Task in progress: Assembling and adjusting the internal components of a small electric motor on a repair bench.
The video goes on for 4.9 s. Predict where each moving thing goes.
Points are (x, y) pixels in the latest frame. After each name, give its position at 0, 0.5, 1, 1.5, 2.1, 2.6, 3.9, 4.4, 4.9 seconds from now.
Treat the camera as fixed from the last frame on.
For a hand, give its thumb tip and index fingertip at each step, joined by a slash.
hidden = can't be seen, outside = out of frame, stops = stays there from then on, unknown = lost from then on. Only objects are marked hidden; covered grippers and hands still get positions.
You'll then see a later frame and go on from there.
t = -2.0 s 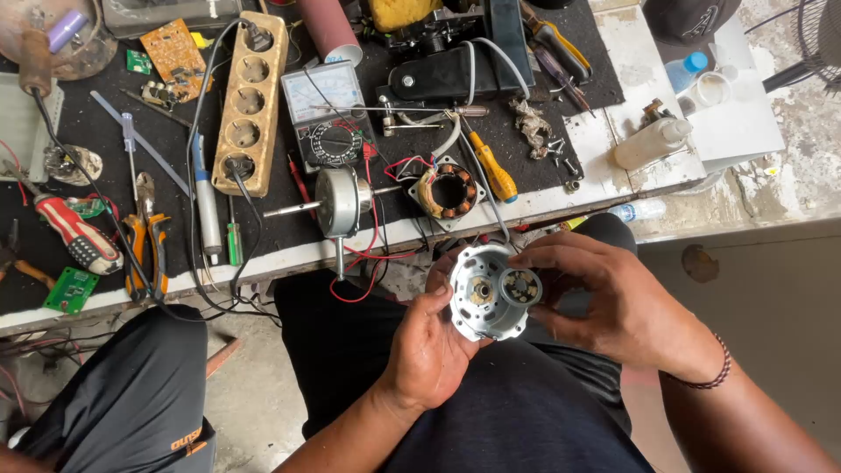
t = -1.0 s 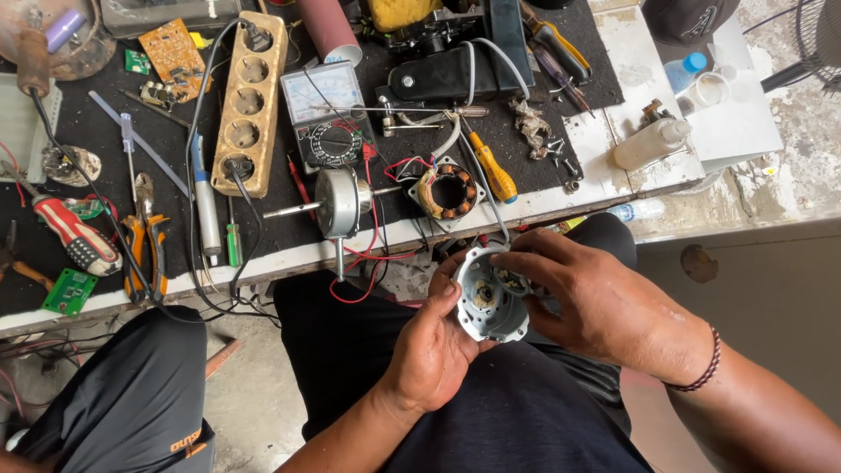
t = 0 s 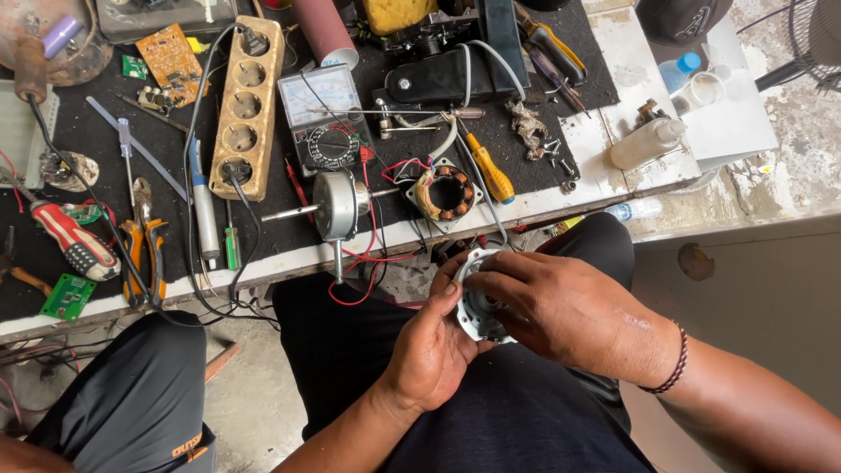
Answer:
left hand: (454, 284)/(474, 254) (445, 286)/(472, 250) (452, 290)/(478, 252) (454, 293)/(478, 251) (453, 292)/(479, 254) (451, 292)/(476, 252) (457, 294)/(478, 254) (460, 292)/(479, 254) (479, 310)/(477, 258)
right hand: (496, 321)/(464, 285) (485, 319)/(481, 271) (484, 315)/(493, 275) (491, 313)/(488, 277) (489, 312)/(485, 276) (490, 315)/(483, 279) (494, 314)/(478, 277) (494, 312)/(482, 281) (487, 318)/(483, 288)

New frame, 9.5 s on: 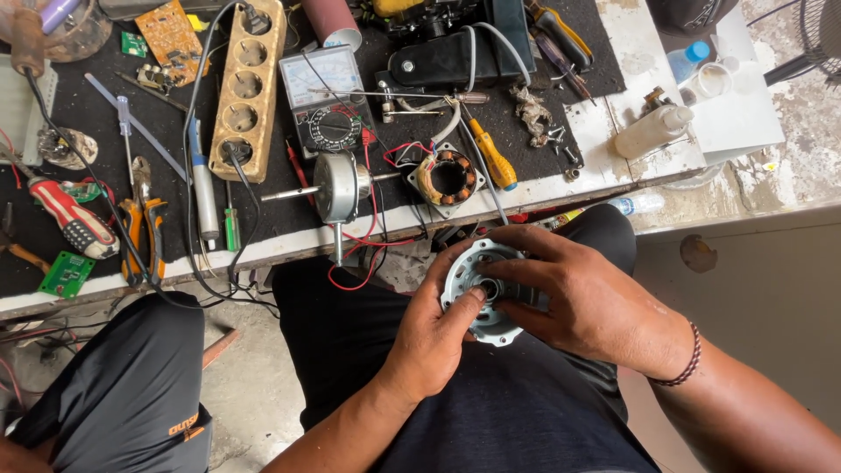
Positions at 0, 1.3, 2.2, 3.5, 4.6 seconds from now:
silver motor end housing: (488, 292) (483, 291) (506, 292) (497, 285) (497, 284)
right hand: (499, 307)/(477, 273) (492, 305)/(480, 265) (541, 272)/(516, 237) (488, 297)/(503, 260) (484, 299)/(502, 252)

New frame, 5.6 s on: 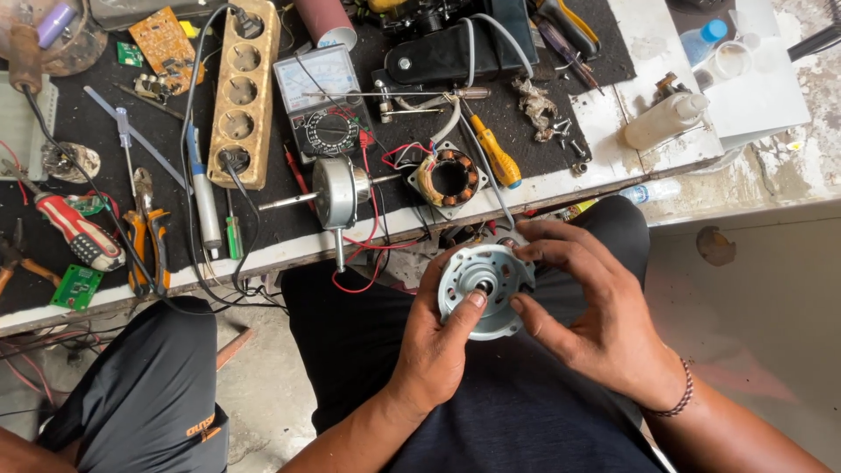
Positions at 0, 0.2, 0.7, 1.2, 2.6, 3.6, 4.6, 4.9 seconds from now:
right hand: (517, 299)/(520, 257) (501, 300)/(516, 240) (499, 292)/(511, 249) (500, 295)/(507, 251) (492, 292)/(503, 277) (488, 288)/(497, 281) (482, 316)/(481, 260) (483, 310)/(485, 268)

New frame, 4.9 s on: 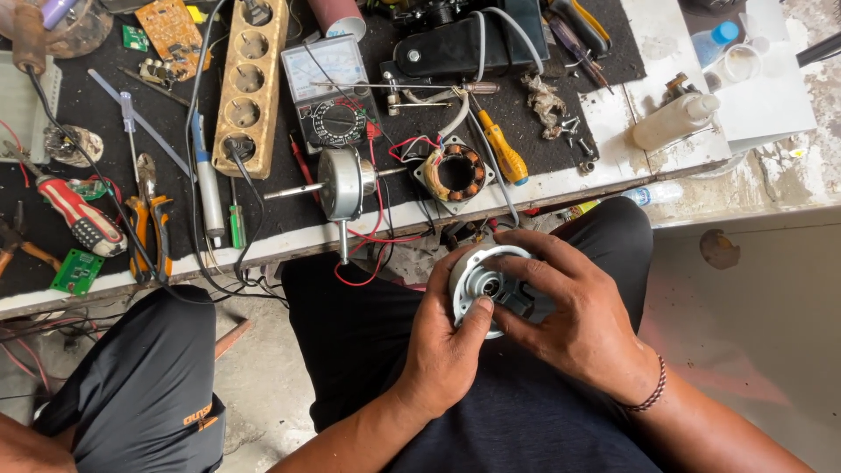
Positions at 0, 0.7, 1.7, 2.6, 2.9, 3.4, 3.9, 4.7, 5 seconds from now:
left hand: (485, 298)/(479, 250) (485, 311)/(480, 253) (481, 288)/(478, 256) (489, 290)/(475, 272) (490, 292)/(485, 254) (496, 296)/(480, 253) (494, 293)/(486, 256) (477, 283)/(475, 246) (492, 296)/(485, 248)
right hand: (489, 307)/(492, 264) (491, 308)/(493, 271) (502, 298)/(511, 261) (495, 313)/(509, 282) (493, 309)/(507, 276) (494, 308)/(506, 275) (491, 308)/(504, 275) (531, 298)/(533, 243) (504, 320)/(493, 280)

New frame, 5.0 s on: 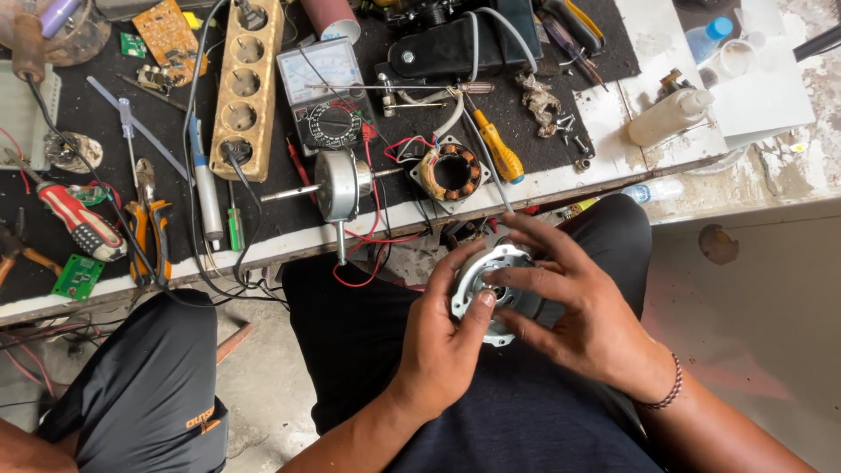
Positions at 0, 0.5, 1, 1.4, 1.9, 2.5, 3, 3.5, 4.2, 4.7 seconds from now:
silver motor end housing: (494, 294) (502, 296) (502, 298) (500, 301) (497, 301) (509, 288) (519, 280) (525, 280) (536, 271) (588, 151)
small round metal bearing retainer: (494, 289) (498, 293) (497, 294) (495, 297) (493, 297) (504, 283) (514, 275) (520, 275) (531, 266) (585, 153)
left hand: (487, 293)/(480, 246) (493, 301)/(488, 247) (493, 304)/(490, 247) (488, 304)/(485, 234) (487, 302)/(484, 229) (497, 305)/(456, 266) (495, 316)/(482, 301) (479, 314)/(480, 300) (471, 311)/(481, 298) (464, 294)/(468, 286)
right hand: (499, 317)/(488, 278) (496, 315)/(503, 287) (498, 316)/(500, 287) (508, 302)/(513, 246) (507, 306)/(516, 266) (519, 292)/(535, 256) (530, 285)/(547, 249) (533, 287)/(553, 249) (544, 277)/(561, 243) (591, 155)/(613, 137)

